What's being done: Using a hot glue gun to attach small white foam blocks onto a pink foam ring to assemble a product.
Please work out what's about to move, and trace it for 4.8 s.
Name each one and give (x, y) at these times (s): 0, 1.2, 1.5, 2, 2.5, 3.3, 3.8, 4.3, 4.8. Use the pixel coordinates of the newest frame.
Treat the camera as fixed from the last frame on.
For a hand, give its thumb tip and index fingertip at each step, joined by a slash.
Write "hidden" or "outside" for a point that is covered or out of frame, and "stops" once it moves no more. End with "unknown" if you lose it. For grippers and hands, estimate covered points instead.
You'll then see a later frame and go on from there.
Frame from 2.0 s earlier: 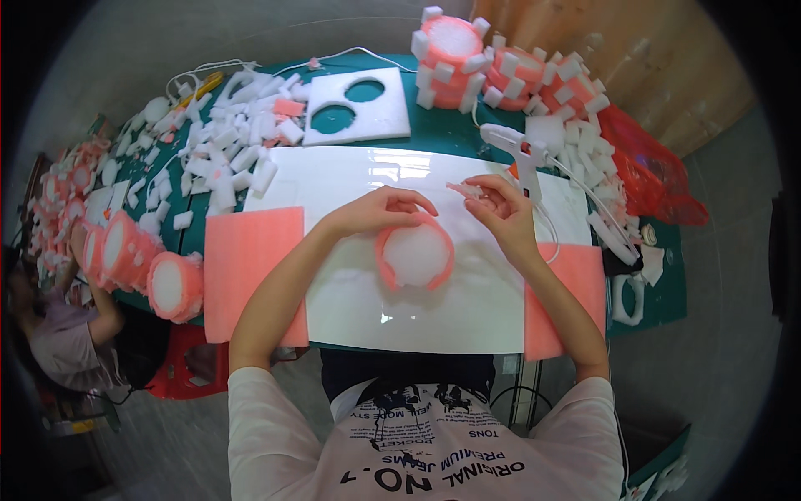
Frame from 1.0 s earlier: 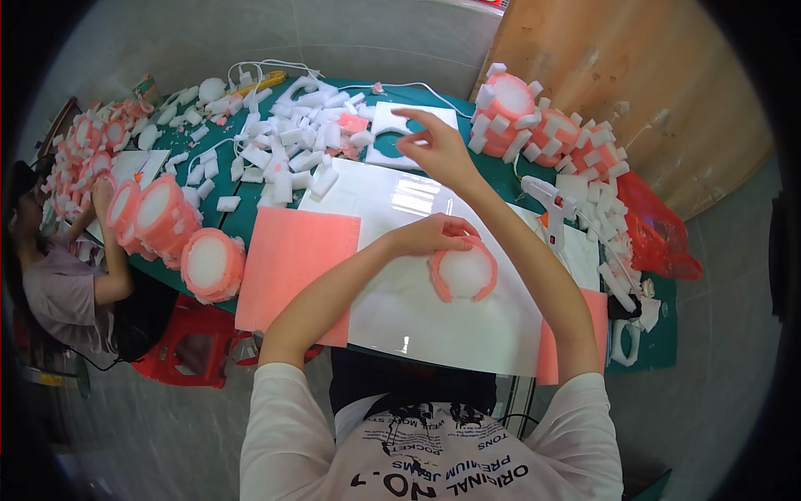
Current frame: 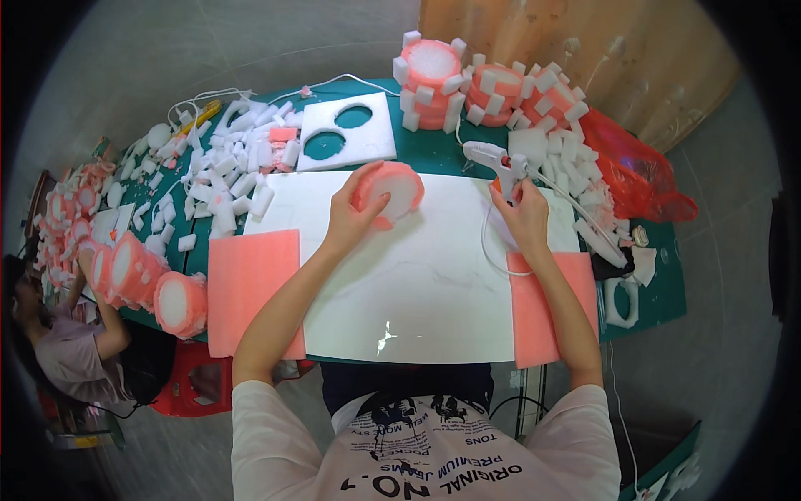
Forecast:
pink foam ring with white disc: (389, 194) (390, 184) (398, 179) (402, 192) (399, 194) (397, 192) (387, 180) (393, 180) (401, 176)
white hot glue gun: (501, 165) (523, 168) (528, 165) (494, 199) (482, 202) (480, 204) (496, 195) (501, 155) (494, 156)
left hand: (389, 200)/(378, 164) (383, 190)/(374, 166) (395, 204)/(384, 169) (396, 210)/(391, 188) (395, 212)/(391, 188) (393, 210)/(390, 188) (385, 197)/(373, 191) (393, 197)/(384, 183) (399, 195)/(389, 183)
right hand: (493, 194)/(516, 201) (507, 190)/(499, 187) (510, 185)/(504, 184) (479, 220)/(475, 216) (472, 225)/(477, 220) (469, 231)/(479, 225) (487, 214)/(483, 211) (485, 171)/(492, 166) (492, 187)/(510, 175)

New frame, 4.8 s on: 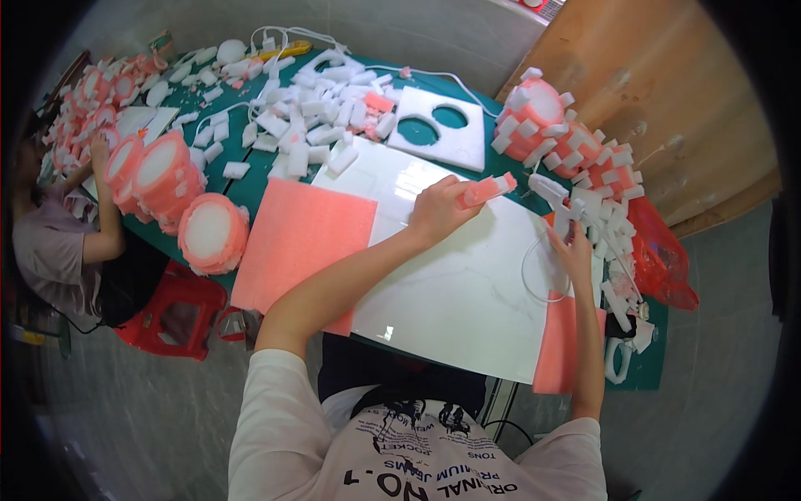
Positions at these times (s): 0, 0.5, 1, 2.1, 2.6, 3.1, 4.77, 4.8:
small white foam block: (298, 160) (298, 160) (298, 151) (533, 187) (561, 193) (558, 203) (504, 199) (504, 199)
right hand: (549, 229)/(564, 223) (379, 241)/(364, 221) (308, 179)/(290, 166) (535, 205)/(535, 176) (557, 199)/(562, 179) (566, 184)/(548, 191) (496, 213)/(502, 190) (496, 213)/(502, 190)

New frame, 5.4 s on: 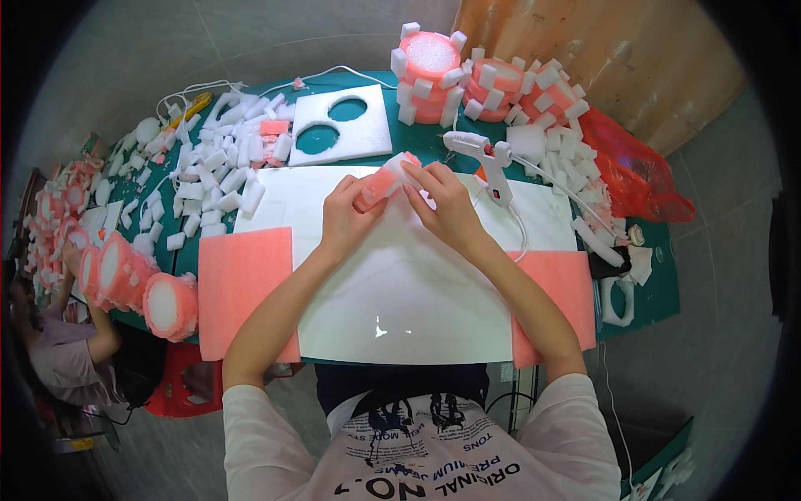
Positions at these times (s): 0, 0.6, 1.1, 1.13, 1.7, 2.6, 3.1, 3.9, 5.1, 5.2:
pink foam ring with white disc: (384, 182) (386, 186) (389, 188) (390, 188) (420, 245) (423, 247) (417, 265) (414, 269) (408, 275) (408, 276)
small white foam block: (408, 178) (409, 183) (410, 189) (410, 189) (446, 220) (432, 221) (423, 236) (429, 244) (422, 239) (421, 240)
left hand: (386, 201)/(377, 184) (381, 203)/(382, 179) (382, 203)/(383, 184) (383, 205)/(384, 186) (413, 247)/(414, 224) (417, 250)/(419, 218) (413, 267)/(405, 233) (416, 262)/(409, 239) (407, 271)/(408, 243) (408, 272)/(411, 245)
right hand: (409, 191)/(403, 166) (408, 196)/(403, 171) (407, 207)/(408, 178) (408, 206)/(409, 177) (439, 229)/(458, 226) (436, 224)/(454, 233) (428, 233)/(444, 243) (425, 229)/(440, 250) (432, 246)/(435, 234) (430, 247)/(434, 235)

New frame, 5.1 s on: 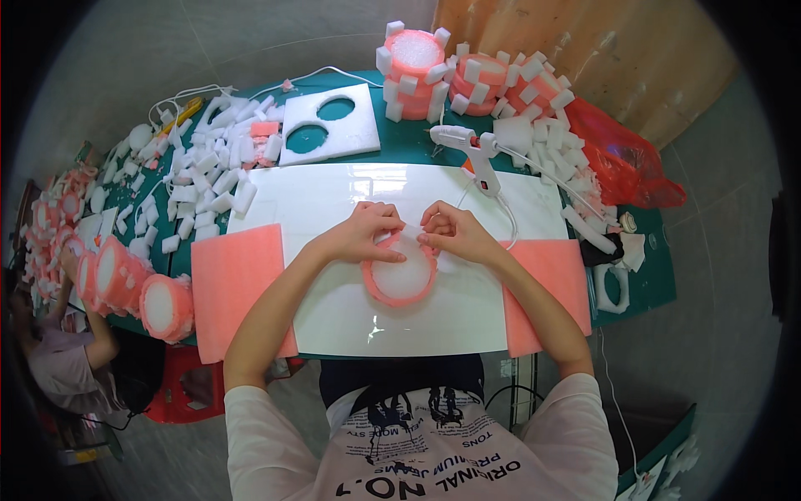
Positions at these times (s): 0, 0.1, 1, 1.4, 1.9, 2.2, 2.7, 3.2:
right hand: (422, 239)/(424, 227) (419, 241)/(423, 229) (420, 302)/(402, 214) (422, 299)/(400, 212) (421, 297)/(396, 223) (420, 296)/(397, 223) (420, 296)/(396, 225) (420, 246)/(408, 204)

